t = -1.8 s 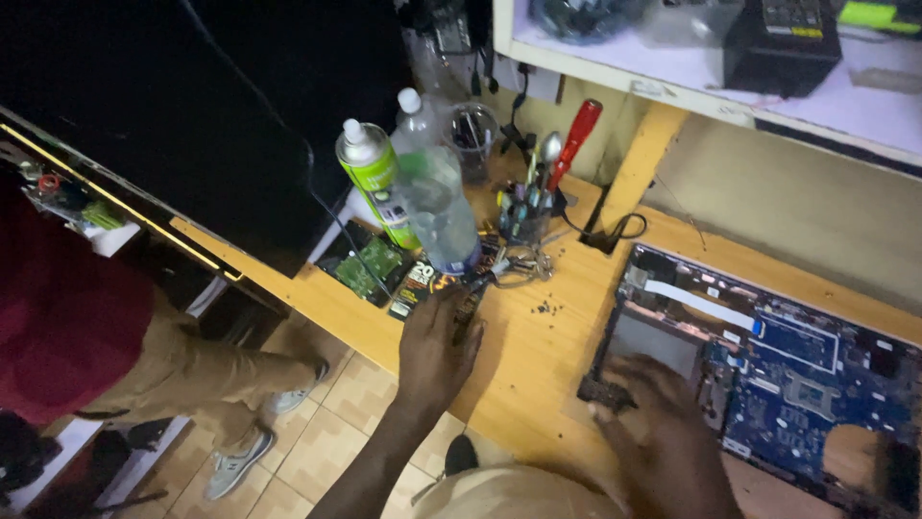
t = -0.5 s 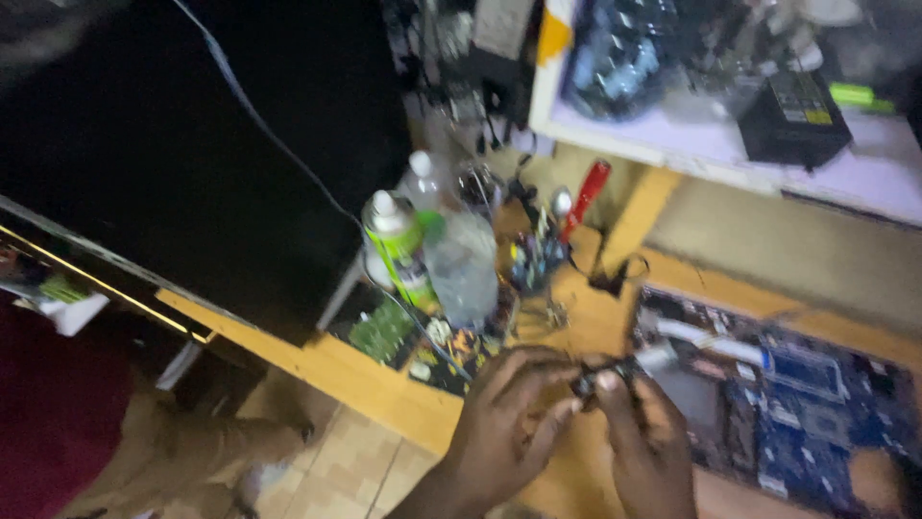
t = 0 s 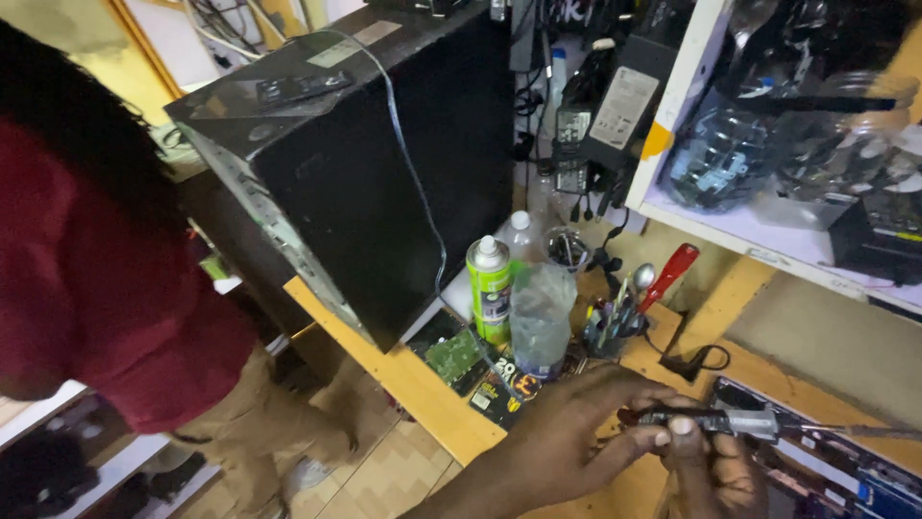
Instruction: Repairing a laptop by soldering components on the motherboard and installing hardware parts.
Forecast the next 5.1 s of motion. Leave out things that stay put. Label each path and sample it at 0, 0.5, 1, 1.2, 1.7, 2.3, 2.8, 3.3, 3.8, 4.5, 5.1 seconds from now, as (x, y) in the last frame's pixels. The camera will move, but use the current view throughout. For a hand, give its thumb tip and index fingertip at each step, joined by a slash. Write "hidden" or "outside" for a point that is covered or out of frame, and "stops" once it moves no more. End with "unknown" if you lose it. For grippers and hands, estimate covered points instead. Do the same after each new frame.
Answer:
corded soldering iron: (742, 422) (775, 461) (717, 465) (696, 478) outside (858, 508) (874, 497) (678, 485) (612, 457) (570, 412) (564, 404)
left hand: (655, 430)/(674, 395) (683, 446)/(715, 425) (660, 454)/(687, 432) (655, 472)/(676, 456) outside (697, 488)/(677, 472) (693, 488)/(678, 471) (573, 423)/(578, 424) (596, 495)/(588, 492) (560, 420)/(570, 419) (553, 417)/(562, 405)
right hand: (681, 421)/(664, 406) (723, 457)/(689, 451) (659, 504)/(668, 479) outside/(672, 491) outside (838, 502)/(816, 512) (855, 494)/(837, 509) (651, 508)/(649, 475) (593, 500)/(581, 451) (570, 469)/(550, 447) (619, 377)/(640, 386)

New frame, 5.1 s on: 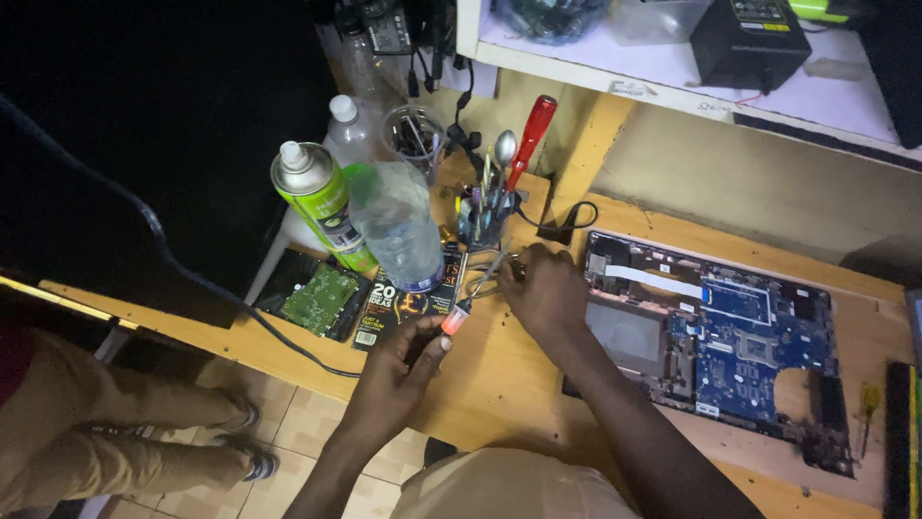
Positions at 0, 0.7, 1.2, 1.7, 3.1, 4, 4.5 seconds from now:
corded soldering iron: (454, 321) (460, 322) (462, 323) (463, 320) (472, 323) (489, 305) (485, 304)
looped metal soldering iron stand: (490, 271) (557, 256) (550, 258) (550, 261) (526, 266) stops
left hand: (445, 341)/(453, 322) (449, 341)/(458, 321) (452, 342)/(458, 323) (453, 340)/(458, 323) (462, 339)/(469, 320) (488, 315)/(476, 304) (486, 316)/(472, 303)
right hand: (505, 266)/(527, 269) (562, 271)/(565, 245) (566, 270)/(558, 246) (569, 238)/(565, 241) (538, 265)/(554, 291) (562, 324)/(572, 327) (555, 303)/(564, 302)

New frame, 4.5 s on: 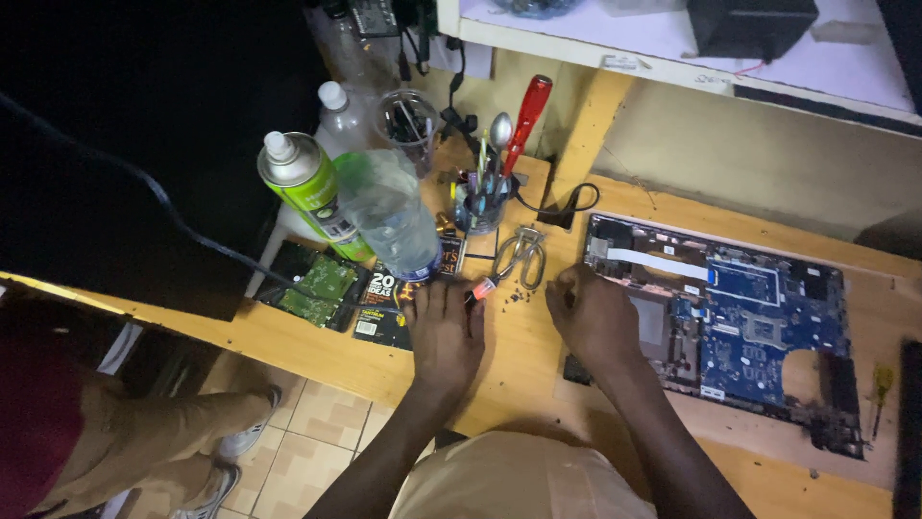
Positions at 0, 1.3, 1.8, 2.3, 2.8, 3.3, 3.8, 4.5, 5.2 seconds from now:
left hand: (484, 302)/(470, 289) (503, 329)/(495, 296) (487, 299)/(474, 283) (475, 294)/(465, 285) (475, 295)/(465, 284) (480, 296)/(463, 282) (478, 297)/(464, 273) (561, 400)/(560, 348) (597, 388)/(593, 359)
right hand: (553, 287)/(562, 286) (668, 405)/(661, 412) (586, 303)/(585, 295) (535, 260)/(550, 264) (542, 243)/(543, 242) (549, 250)/(552, 245) (563, 254)/(563, 243) (738, 423)/(738, 422) (736, 422)/(735, 413)

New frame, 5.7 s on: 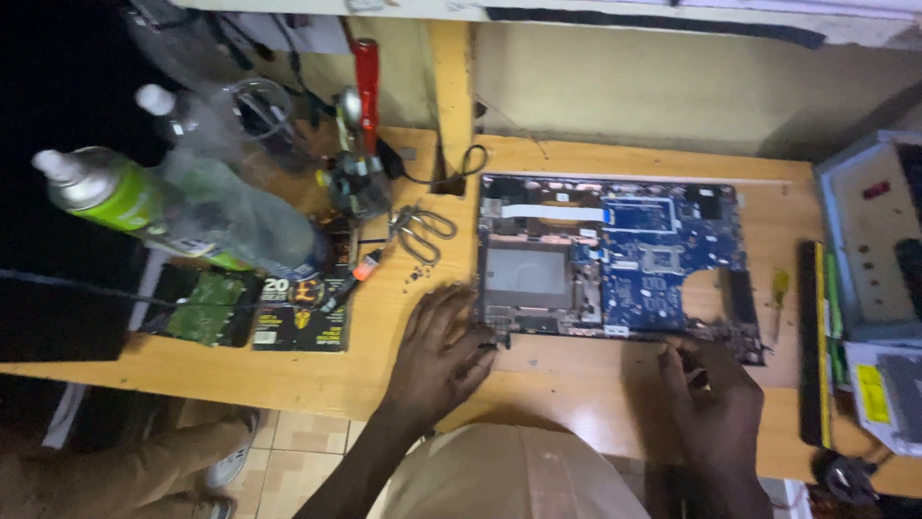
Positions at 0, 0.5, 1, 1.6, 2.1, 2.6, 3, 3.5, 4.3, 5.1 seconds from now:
open laptop base with blue motherboard: (608, 259) (608, 259) (608, 259) (608, 259) (608, 259) (608, 259) (608, 259) (608, 259) (608, 259) (628, 263)
left hand: (490, 349)/(489, 336) (500, 357)/(497, 327) (599, 377)/(603, 339) (594, 361)/(608, 342) (593, 361)/(599, 343) (577, 369)/(583, 361) (607, 372)/(608, 370) (617, 374)/(623, 369) (598, 360)/(597, 328) (577, 330)/(611, 322)
right hand: (671, 355)/(669, 346) (678, 371)/(676, 359) (777, 395)/(780, 370) (777, 393)/(780, 384) (770, 385)/(769, 382) (768, 381)/(775, 371) (767, 403)/(773, 393) (744, 402)/(750, 390) (729, 384)/(742, 377) (774, 394)/(770, 399)

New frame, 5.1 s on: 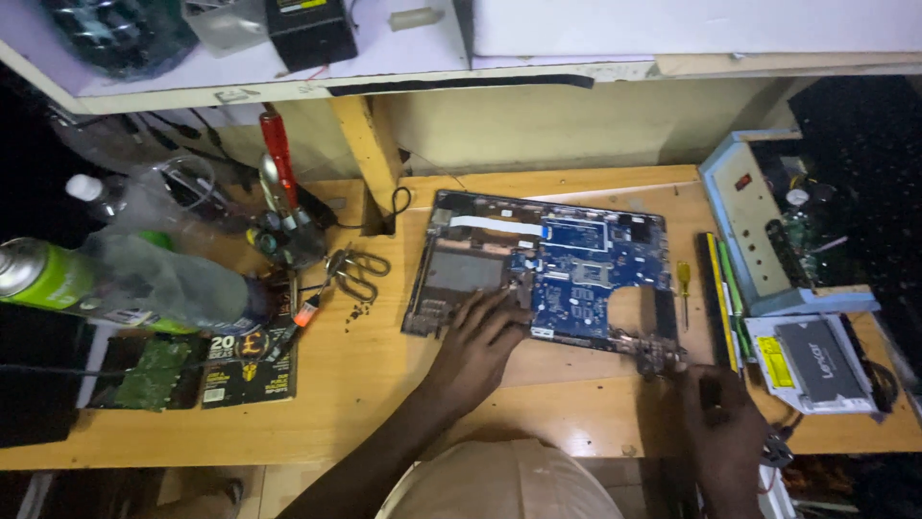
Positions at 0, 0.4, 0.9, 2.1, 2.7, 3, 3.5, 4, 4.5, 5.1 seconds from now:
open laptop base with blue motherboard: (545, 274) (538, 260) (539, 264) (538, 264) (535, 266) (535, 263) (537, 268) (539, 268) (526, 260) (511, 257)
left hand: (503, 342)/(529, 329) (499, 318)/(515, 313) (478, 315)/(497, 310) (488, 315)/(494, 317) (485, 314)/(491, 316) (483, 313)/(487, 313) (511, 353)/(513, 345) (510, 349)/(511, 327) (491, 324)/(488, 307) (468, 295)/(449, 276)
right hand: (687, 374)/(686, 379) (687, 366)/(655, 361) (643, 383)/(627, 393) (583, 343)/(601, 337) (588, 328)/(600, 318) (620, 349)/(628, 343) (641, 358)/(658, 355) (624, 368)/(632, 372) (567, 380)/(575, 390) (519, 390)/(529, 394)

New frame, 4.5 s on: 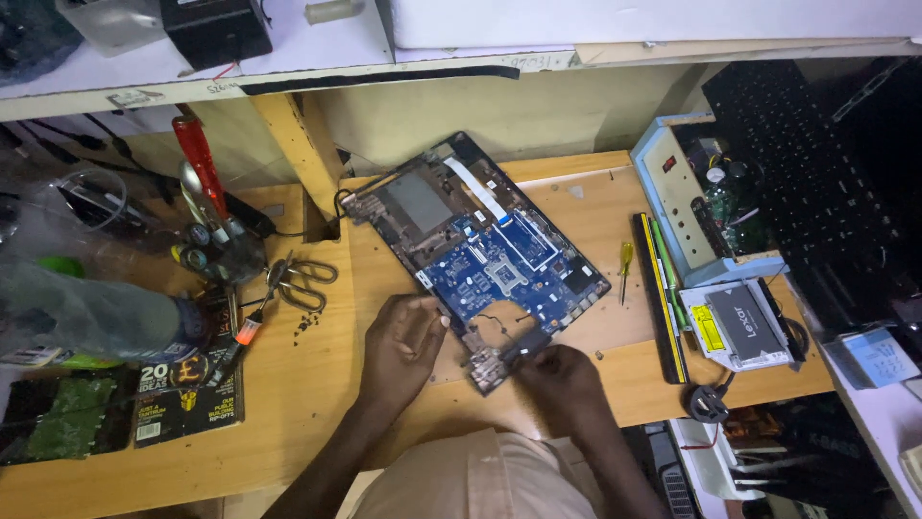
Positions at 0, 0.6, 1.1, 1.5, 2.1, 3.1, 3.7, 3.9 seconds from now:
open laptop base with blue motherboard: (470, 252) (455, 250) (451, 251) (425, 266) (411, 263) (449, 267) stops
left hand: (440, 319)/(436, 303) (414, 292)/(394, 275) (412, 310)/(388, 303) (371, 303)/(382, 306) (350, 301)/(360, 294) (404, 309)/(398, 309) (410, 312)/(393, 302) (410, 313)/(391, 302)
right hand: (520, 367)/(528, 375) (474, 382)/(484, 385) (553, 316)/(575, 318) (523, 363)/(527, 352) (525, 368)/(517, 336) (655, 309)/(656, 305) (645, 289)/(647, 287) (644, 290)/(645, 289)

